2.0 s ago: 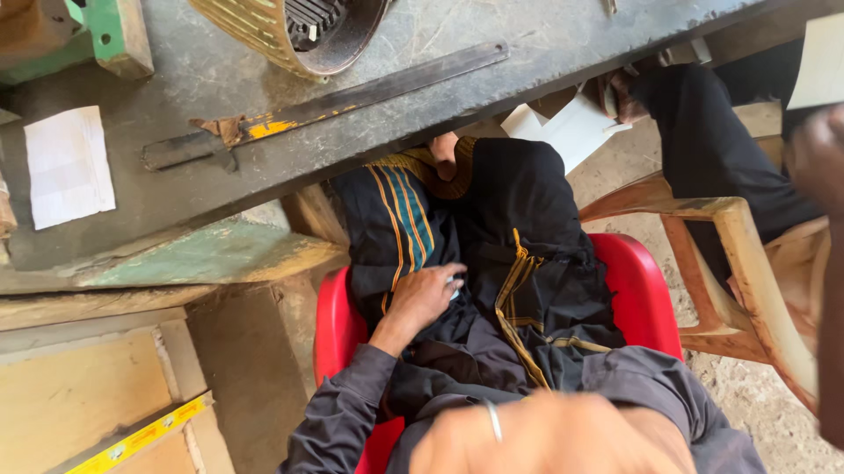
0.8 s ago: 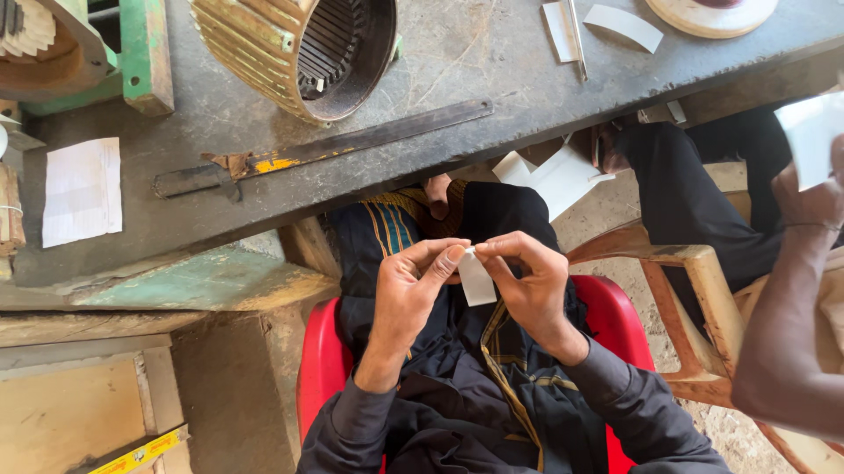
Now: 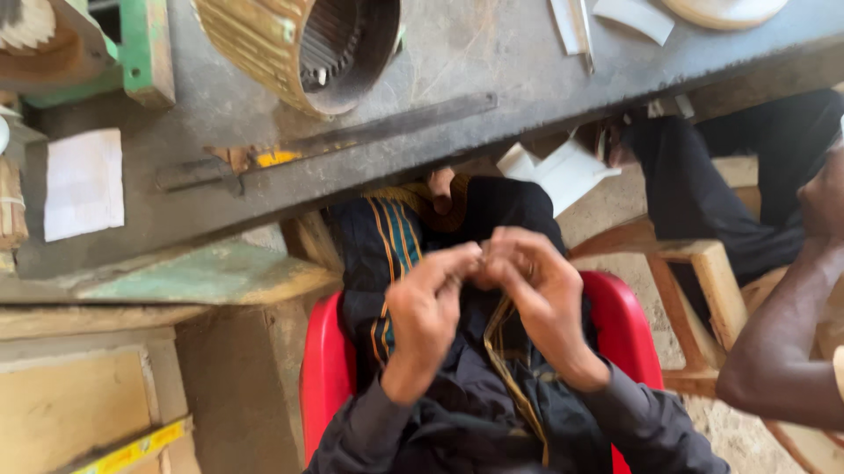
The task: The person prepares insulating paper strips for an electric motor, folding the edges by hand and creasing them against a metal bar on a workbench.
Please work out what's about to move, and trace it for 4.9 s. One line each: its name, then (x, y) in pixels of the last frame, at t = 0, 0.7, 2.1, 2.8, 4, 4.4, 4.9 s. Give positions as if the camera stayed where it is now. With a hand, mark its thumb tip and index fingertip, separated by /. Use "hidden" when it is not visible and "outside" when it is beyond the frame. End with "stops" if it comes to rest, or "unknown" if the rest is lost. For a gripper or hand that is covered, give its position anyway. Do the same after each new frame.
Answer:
white insulating paper strip: (467, 281) (447, 285) (465, 118) (468, 123) (454, 123) stops
left hand: (456, 262)/(463, 250) (418, 242)/(421, 234) (448, 72)/(453, 56) (456, 78)/(460, 71) (452, 76)/(450, 67) stops
right hand: (488, 270)/(491, 244) (461, 273)/(465, 255) (462, 78)/(461, 68) (466, 82)/(469, 81) (463, 79)/(463, 68) stops

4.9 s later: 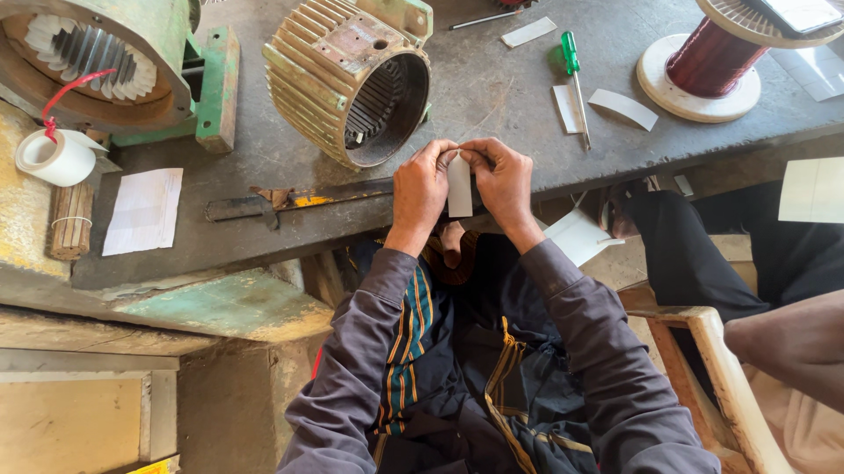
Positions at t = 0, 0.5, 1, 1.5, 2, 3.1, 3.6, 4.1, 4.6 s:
white insulating paper strip: (459, 186) (459, 186) (458, 187) (458, 184) (459, 187) (456, 190) (457, 191) (457, 187) (469, 144)
right hand: (465, 149)/(465, 143) (464, 148)/(466, 144) (463, 151)/(467, 146) (469, 153)/(470, 149) (466, 154)/(468, 149) (467, 154)/(468, 152) (471, 154)/(466, 155) (482, 147)/(468, 150) (493, 138)/(496, 123)

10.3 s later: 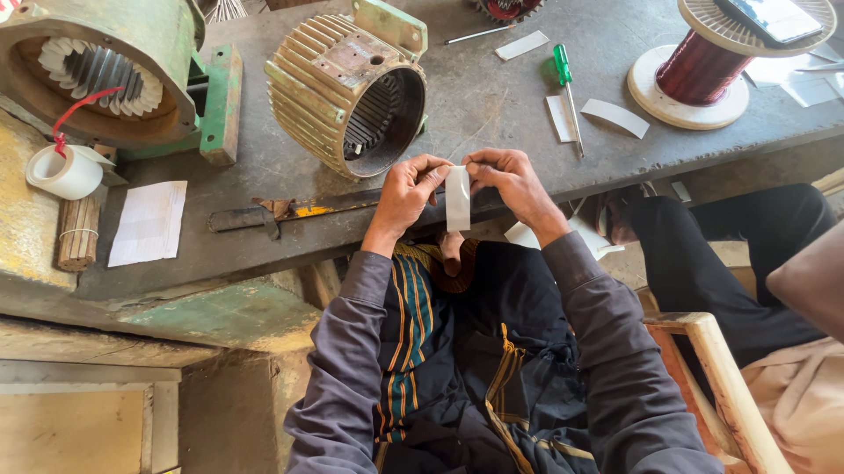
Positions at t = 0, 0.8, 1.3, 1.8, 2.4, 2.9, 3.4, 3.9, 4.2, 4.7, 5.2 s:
white insulating paper strip: (458, 198) (451, 193) (414, 200) (441, 209) (424, 207) (437, 212) stops
long hacksaw blade with wrapped handle: (355, 200) (355, 200) (355, 200) (361, 203) (369, 198) (387, 199) (378, 194) (363, 191) (358, 192) (352, 187) (348, 187)
left hand: (445, 167)/(453, 169) (446, 165)/(448, 164) (416, 187)/(418, 181) (441, 200)/(442, 195) (474, 232)/(459, 197) (478, 233)/(466, 203) (468, 230)/(460, 202) (464, 220)/(458, 196) (449, 225)/(456, 199) (467, 221)/(455, 200) (467, 227)/(459, 203)
right hand: (470, 167)/(462, 166) (469, 167)/(462, 162) (462, 169)/(458, 157) (483, 191)/(481, 170) (493, 177)/(492, 166) (501, 187)/(500, 171) (494, 178)/(496, 169) (476, 188)/(477, 176) (474, 193)/(472, 180) (466, 193)/(462, 180) (465, 199)/(463, 183)

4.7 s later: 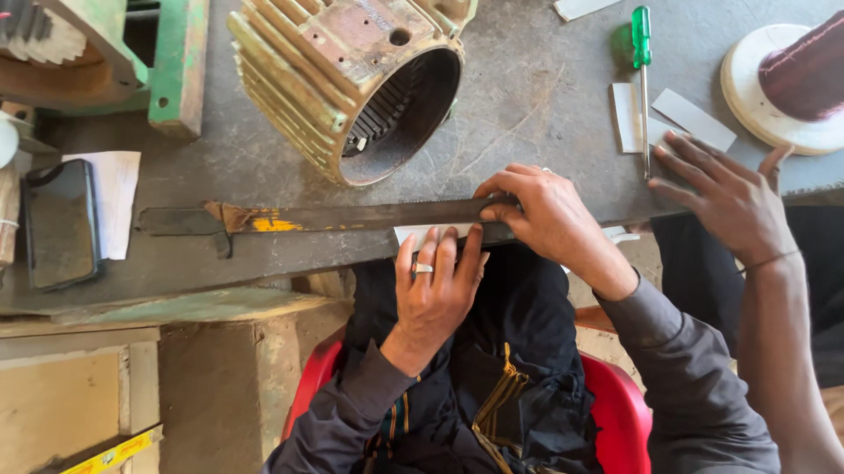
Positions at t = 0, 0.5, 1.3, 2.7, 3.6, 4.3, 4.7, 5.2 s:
white insulating paper strip: (437, 233) (437, 233) (440, 230) (455, 235) (449, 234) (446, 233) (438, 233) (430, 233)
long hacksaw blade with wrapped handle: (332, 217) (327, 213) (321, 216) (331, 215) (334, 224) (332, 221) (329, 223) (334, 200)
left hand: (483, 251)/(471, 224) (481, 255)/(475, 225) (479, 255)/(476, 230) (510, 261)/(483, 218) (500, 265)/(484, 223) (512, 274)/(484, 223) (486, 274)/(475, 230) (477, 273)/(470, 232)
right hand: (485, 213)/(483, 193) (483, 218)/(482, 196) (476, 203)/(475, 182) (482, 188)/(479, 171) (496, 213)/(487, 191) (496, 212)/(494, 194) (495, 210)/(493, 196) (487, 225)/(488, 208)

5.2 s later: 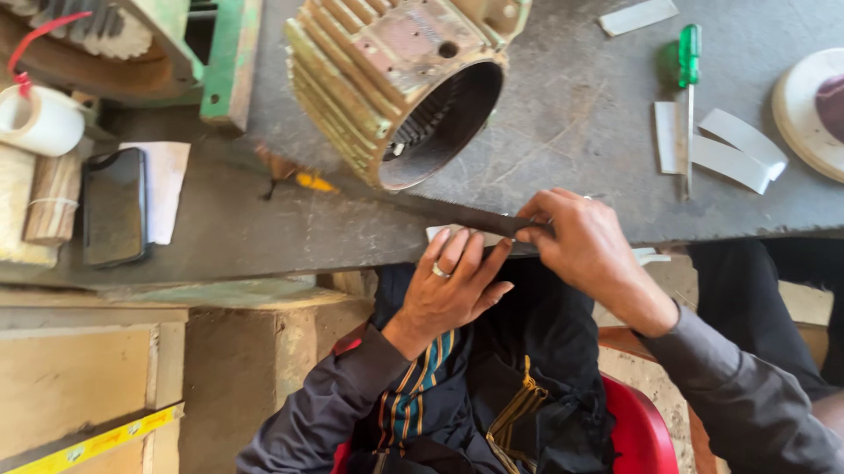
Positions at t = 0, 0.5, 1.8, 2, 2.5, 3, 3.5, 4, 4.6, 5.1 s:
long hacksaw blade with wrapped handle: (374, 196) (368, 192) (390, 201) (391, 205) (362, 205) (359, 194) (349, 199) (345, 206) (344, 197) (333, 193)
left hand: (510, 280)/(506, 238) (506, 277)/(499, 238) (498, 300)/(495, 256) (497, 296)/(490, 251) (508, 286)/(501, 248) (510, 282)/(501, 246) (513, 279)/(501, 240) stops
right hand: (524, 232)/(526, 215) (528, 234)/(529, 215) (539, 232)/(541, 213) (532, 232)/(533, 214) (521, 235)/(524, 216) (515, 238)/(519, 221) (510, 227)/(512, 212) (505, 230)/(506, 212) (514, 228)/(515, 215) (510, 219)/(515, 209)

